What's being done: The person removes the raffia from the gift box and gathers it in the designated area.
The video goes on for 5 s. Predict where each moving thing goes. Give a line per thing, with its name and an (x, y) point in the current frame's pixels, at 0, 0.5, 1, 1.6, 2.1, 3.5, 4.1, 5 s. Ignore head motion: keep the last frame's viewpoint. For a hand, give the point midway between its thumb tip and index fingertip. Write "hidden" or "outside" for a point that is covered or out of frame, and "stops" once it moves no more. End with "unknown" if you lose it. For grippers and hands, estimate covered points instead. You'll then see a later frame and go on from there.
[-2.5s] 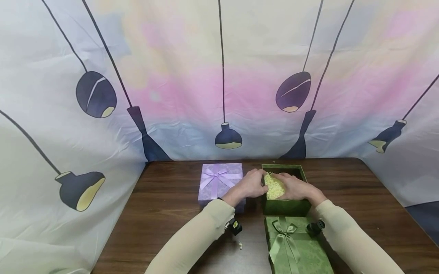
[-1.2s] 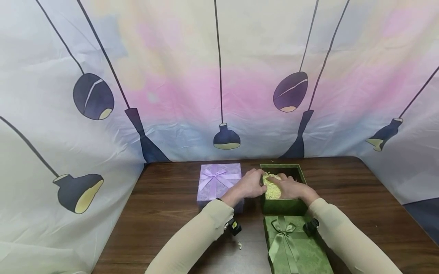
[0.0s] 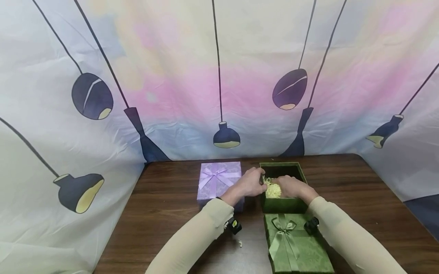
bunch of yellow raffia: (273, 190) (273, 188) (273, 186) (272, 183) (273, 180) (275, 172) (277, 171) (285, 165)
right hand: (268, 190) (269, 188) (269, 186) (268, 183) (270, 179) (274, 169) (275, 168) (283, 162)

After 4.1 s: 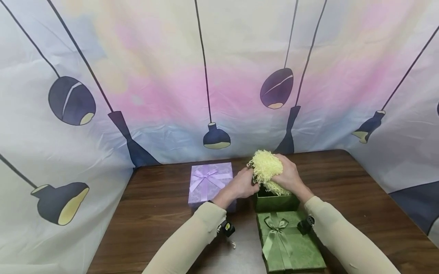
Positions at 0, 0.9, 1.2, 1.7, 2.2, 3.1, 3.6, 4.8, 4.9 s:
bunch of yellow raffia: (268, 170) (275, 164) (278, 163) (284, 161) (291, 163) (305, 164) (312, 169) (314, 184) (314, 186)
right hand: (266, 167) (273, 161) (277, 160) (283, 158) (290, 159) (306, 159) (311, 163) (311, 177) (311, 179)

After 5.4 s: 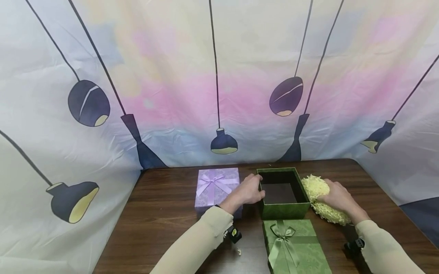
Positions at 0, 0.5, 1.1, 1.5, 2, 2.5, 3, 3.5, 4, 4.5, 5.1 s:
left hand: (258, 186) (258, 186) (258, 185) (258, 185) (258, 185) (258, 185) (258, 185) (258, 185) (258, 186) (257, 187) (245, 185)
right hand: (316, 190) (315, 192) (313, 193) (311, 194) (311, 195) (312, 194) (315, 194) (314, 192) (313, 187) (309, 177) (292, 173)

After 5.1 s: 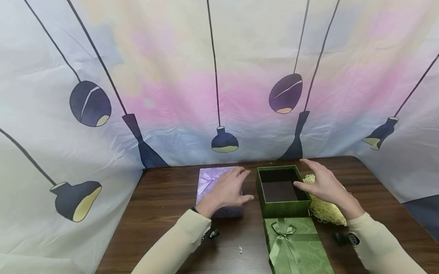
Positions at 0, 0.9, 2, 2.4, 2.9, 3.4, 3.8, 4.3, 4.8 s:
left hand: (246, 184) (226, 181) (201, 179) (198, 180) (196, 181) (195, 183) stops
right hand: (293, 172) (273, 174) (255, 172) (250, 172) (244, 174) (239, 176) (237, 178) (234, 180) (232, 181)

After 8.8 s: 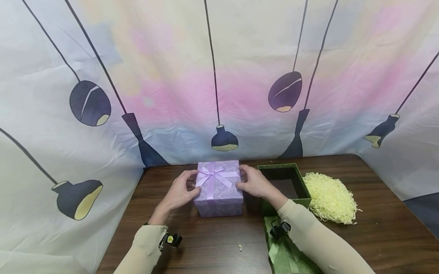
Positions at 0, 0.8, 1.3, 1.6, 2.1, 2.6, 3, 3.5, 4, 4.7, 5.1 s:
purple gift box lid with bow: (218, 180) (219, 184) (220, 188) (221, 192) (220, 199) (222, 206) (222, 214) (224, 221) (223, 227) (222, 234) (222, 237)
left hand: (194, 181) (193, 185) (194, 189) (194, 192) (193, 200) (195, 207) (194, 211) (195, 217) (195, 223) (195, 231) (196, 233)
right hand: (232, 176) (232, 179) (235, 183) (236, 187) (237, 194) (241, 199) (241, 205) (241, 212) (242, 218) (239, 225) (238, 228)

